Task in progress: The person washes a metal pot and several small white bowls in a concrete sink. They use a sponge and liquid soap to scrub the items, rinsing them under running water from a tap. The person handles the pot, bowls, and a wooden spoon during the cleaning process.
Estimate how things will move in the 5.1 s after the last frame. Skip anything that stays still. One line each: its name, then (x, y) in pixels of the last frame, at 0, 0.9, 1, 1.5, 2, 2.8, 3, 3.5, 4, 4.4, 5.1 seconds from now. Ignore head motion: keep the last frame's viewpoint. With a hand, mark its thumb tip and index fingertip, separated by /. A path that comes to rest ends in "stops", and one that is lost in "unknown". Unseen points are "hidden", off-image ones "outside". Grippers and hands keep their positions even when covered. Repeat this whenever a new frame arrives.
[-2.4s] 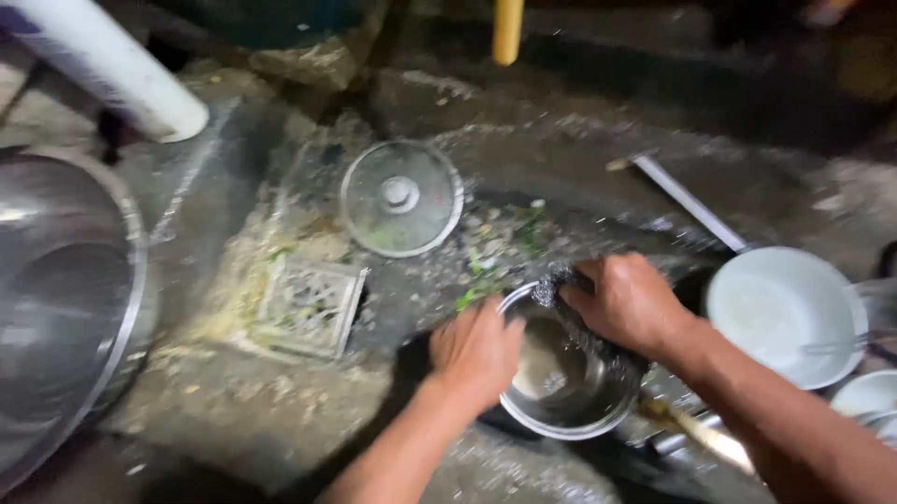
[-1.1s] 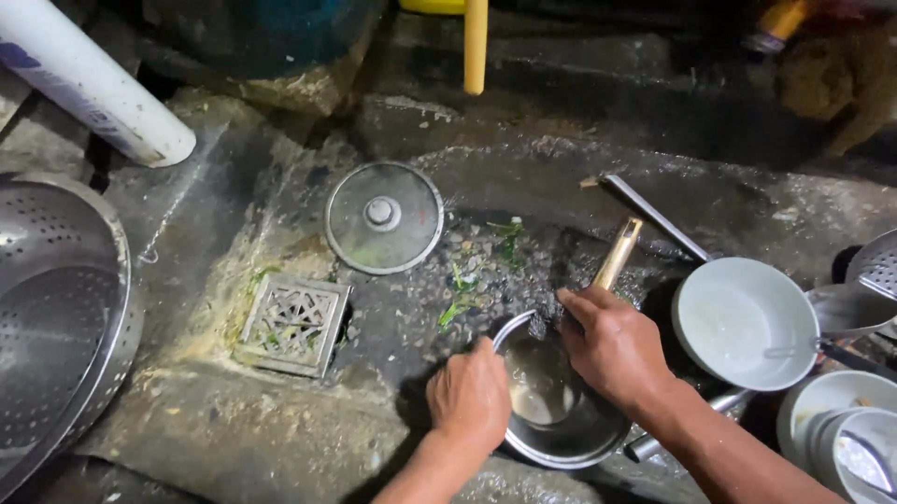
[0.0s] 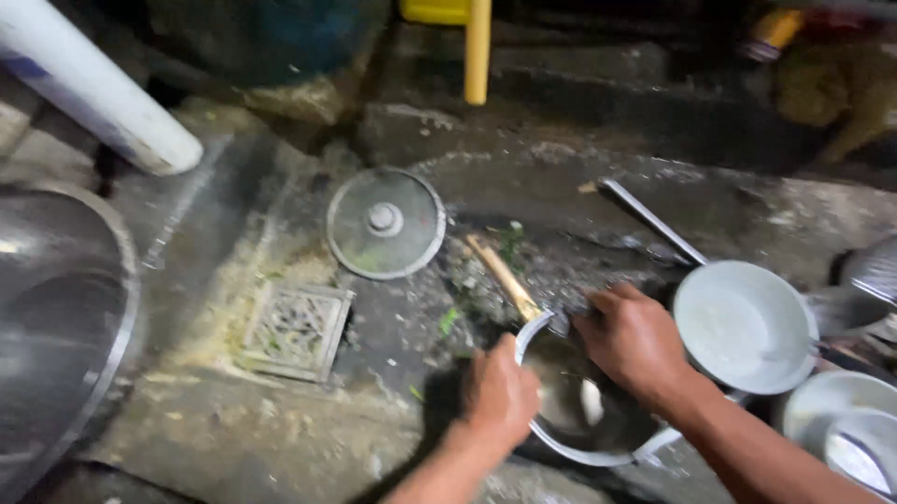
steel saucepan with gold handle: (591, 389) (556, 374) (542, 362) (534, 356) (528, 360) (508, 263) (582, 225) (626, 195) (557, 163) (554, 174) (494, 169)
gray steel wool scourer: (566, 322) (730, 434) (712, 444) (640, 417) stops
left hand: (515, 374)/(517, 367) (493, 344)/(495, 347) (483, 332)/(490, 343) (510, 313)/(504, 304) (508, 298)/(522, 300) (499, 10)/outside outside outside (479, 142)/(455, 150) (494, 144)/(488, 130) (430, 143)/(477, 182)
right hand: (580, 321)/(580, 298) (730, 402)/(741, 409) (713, 404)/(712, 435) outside/(726, 465) (885, 413)/(859, 342) (613, 299)/(627, 289) (681, 273)/(690, 264) (723, 250)/(732, 250) (650, 228)/(670, 265) (588, 243)/(608, 285) (524, 222)/(504, 276)

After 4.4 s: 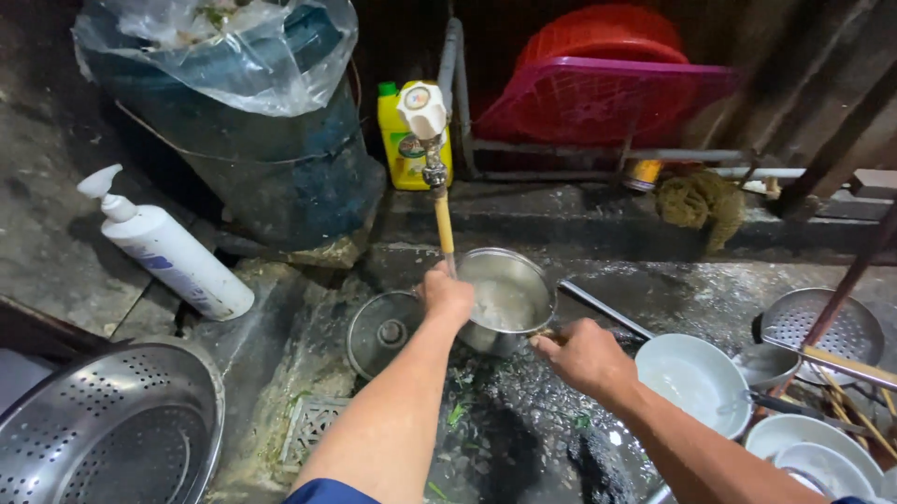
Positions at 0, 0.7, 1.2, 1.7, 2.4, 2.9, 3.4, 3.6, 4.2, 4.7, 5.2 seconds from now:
steel saucepan with gold handle: (502, 295) (459, 297) (455, 302) (466, 307) (461, 317) (513, 317) (598, 333) (562, 300) (543, 330) (504, 298) (526, 317)
left hand: (459, 278)/(455, 268) (414, 285)/(450, 307) (417, 280)/(453, 307) (443, 300)/(408, 284) (421, 322)/(423, 284) (486, 316)/(482, 260) (552, 359)/(614, 305) (516, 298)/(500, 234) (505, 334)/(489, 330) (480, 311)/(453, 314) (489, 314)/(486, 292)
right hand: (527, 341)/(550, 370) (485, 332)/(479, 374) (475, 326)/(474, 372) (480, 365)/(496, 393) (473, 393)/(489, 420) (533, 361)/(504, 368) (554, 325)/(550, 331) (559, 323)/(558, 330) (585, 396)/(569, 398) outside outside

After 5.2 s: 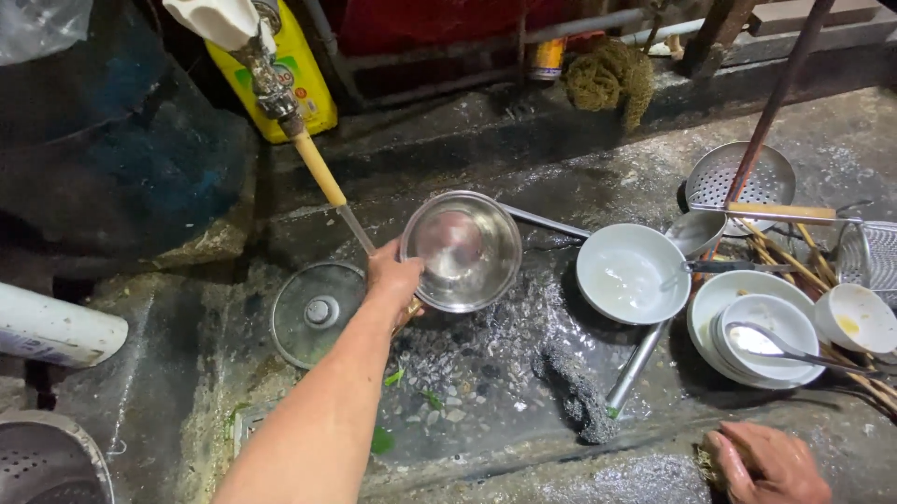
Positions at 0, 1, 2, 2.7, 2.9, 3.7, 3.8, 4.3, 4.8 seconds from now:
steel saucepan with gold handle: (460, 252) (523, 244) (514, 306) (517, 315) stops
yellow-green mesh sponge: (711, 463) (712, 455) (711, 446) (667, 414) (637, 402) (601, 388) (600, 387) (612, 371) (591, 365)
white pump soap bottle: (51, 328) (51, 328) (51, 328) (51, 328) (51, 328) (51, 328) (51, 328) (51, 328) outside
white tap knob: (213, 17) (213, 17) (213, 17) (213, 17) (213, 17) outside outside (205, 8) (205, 8)
left hand: (419, 260)/(410, 237) (483, 205)/(498, 180) (468, 327)/(470, 321) (381, 262)/(377, 260) (380, 250)/(380, 248) outside (256, 13)/outside (197, 144)/(171, 95) outside
right hand: (718, 438)/(725, 426) (722, 419)/(724, 429) (722, 406)/(728, 425) (711, 361)/(647, 372) (659, 349)/(621, 359) (614, 334)/(575, 350) (615, 335)/(572, 351) (626, 329)/(590, 334) (608, 320)/(566, 338)

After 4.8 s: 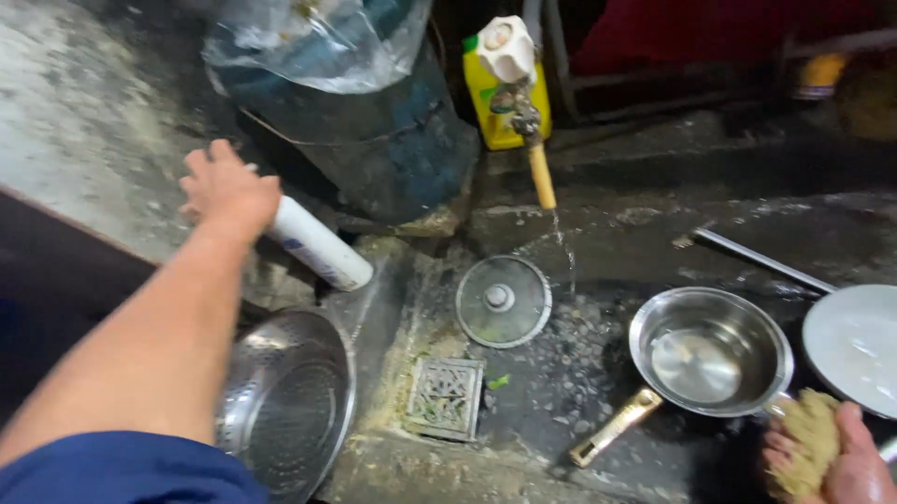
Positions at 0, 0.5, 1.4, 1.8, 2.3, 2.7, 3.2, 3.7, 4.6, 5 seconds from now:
yellow-green mesh sponge: (806, 441) (798, 426) (703, 414) (622, 393) (579, 368) (581, 376) (673, 345) (695, 367) stops
white pump soap bottle: (311, 241) (336, 244) (563, 377) (559, 385) (546, 390) (544, 387) (555, 392) (533, 380) (308, 235) (323, 238)
left hand: (273, 181)/(229, 157) (305, 206)/(298, 189) (532, 345)/(531, 336) (550, 293)/(539, 347) (542, 337)/(560, 315) (539, 341)/(558, 331) (572, 327)/(559, 332) (495, 344)/(505, 345) (256, 185)/(249, 179) (338, 211)/(293, 166)
right hand: (849, 398)/(775, 400) (805, 406)/(766, 396) (754, 400)/(708, 382) (673, 365)/(629, 356) (611, 332)/(570, 335) (615, 340)/(574, 340) (708, 321)/(671, 313) (651, 425)/(665, 380) (666, 413)/(677, 395) (663, 407)/(685, 426)

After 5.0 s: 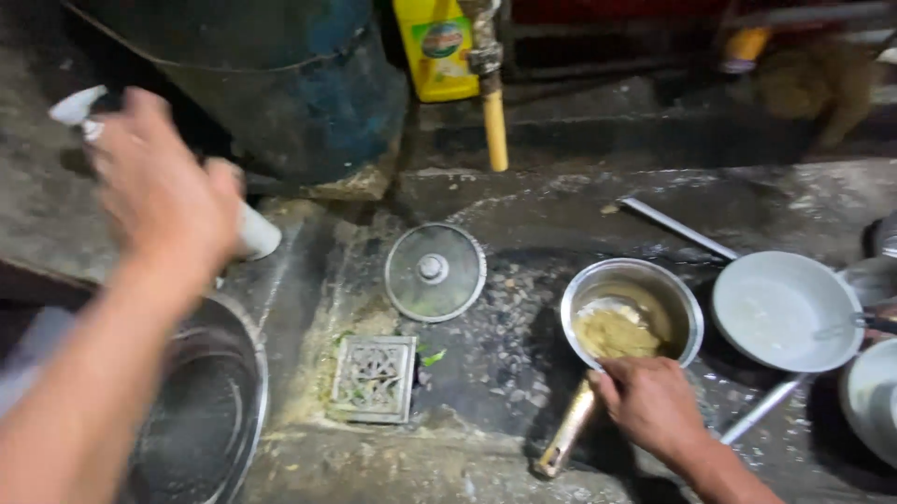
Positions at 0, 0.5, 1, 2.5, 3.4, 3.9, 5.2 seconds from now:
steel saucepan with gold handle: (631, 318) (608, 344) (612, 348) (616, 349) (614, 348) (615, 349) (634, 358)
yellow-green mesh sponge: (614, 333) (587, 359) (584, 369) (555, 371) (618, 375) (580, 377) (589, 406)
left hand: (218, 166)/(140, 96) (575, 431)/(556, 385) (582, 433)/(557, 389) (569, 438)/(560, 417) (581, 431)/(560, 387) (580, 433)/(558, 389) (615, 327)/(607, 307)
right hand: (592, 377)/(609, 392) (588, 382)/(581, 380) (598, 385)/(586, 390) (564, 378)/(565, 380) (625, 393)/(632, 416) (583, 381)/(604, 390) (605, 394)/(604, 395)

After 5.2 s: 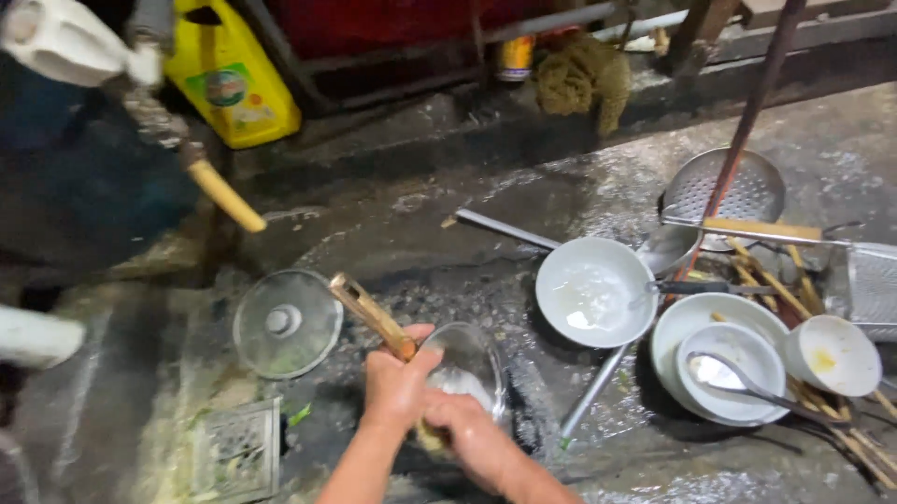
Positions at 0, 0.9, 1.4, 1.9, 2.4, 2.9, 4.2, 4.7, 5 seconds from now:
steel saucepan with gold handle: (460, 378) (457, 385) (455, 387) (457, 399) (465, 421) (440, 364) (434, 306) (455, 312) (514, 348)
yellow-green mesh sponge: (430, 435) hidden hidden (453, 375) (478, 339) (490, 350) (481, 302) (480, 288) (509, 256)
left hand: (434, 353)/(430, 332) (429, 359)/(431, 332) (441, 342)/(431, 330) (427, 369)/(434, 345) (435, 383)/(453, 354) (404, 353)/(400, 317) (441, 356)/(468, 379) (446, 351)/(481, 403) (475, 415)/(474, 459)
right hand: (432, 424)/(430, 427) (420, 418)/(418, 428) (399, 372)/(391, 374) (452, 381)/(448, 364) (476, 354)/(477, 348) (464, 350)/(481, 356) (460, 314)/(480, 313) (480, 296)/(472, 261) (497, 249)/(492, 276)

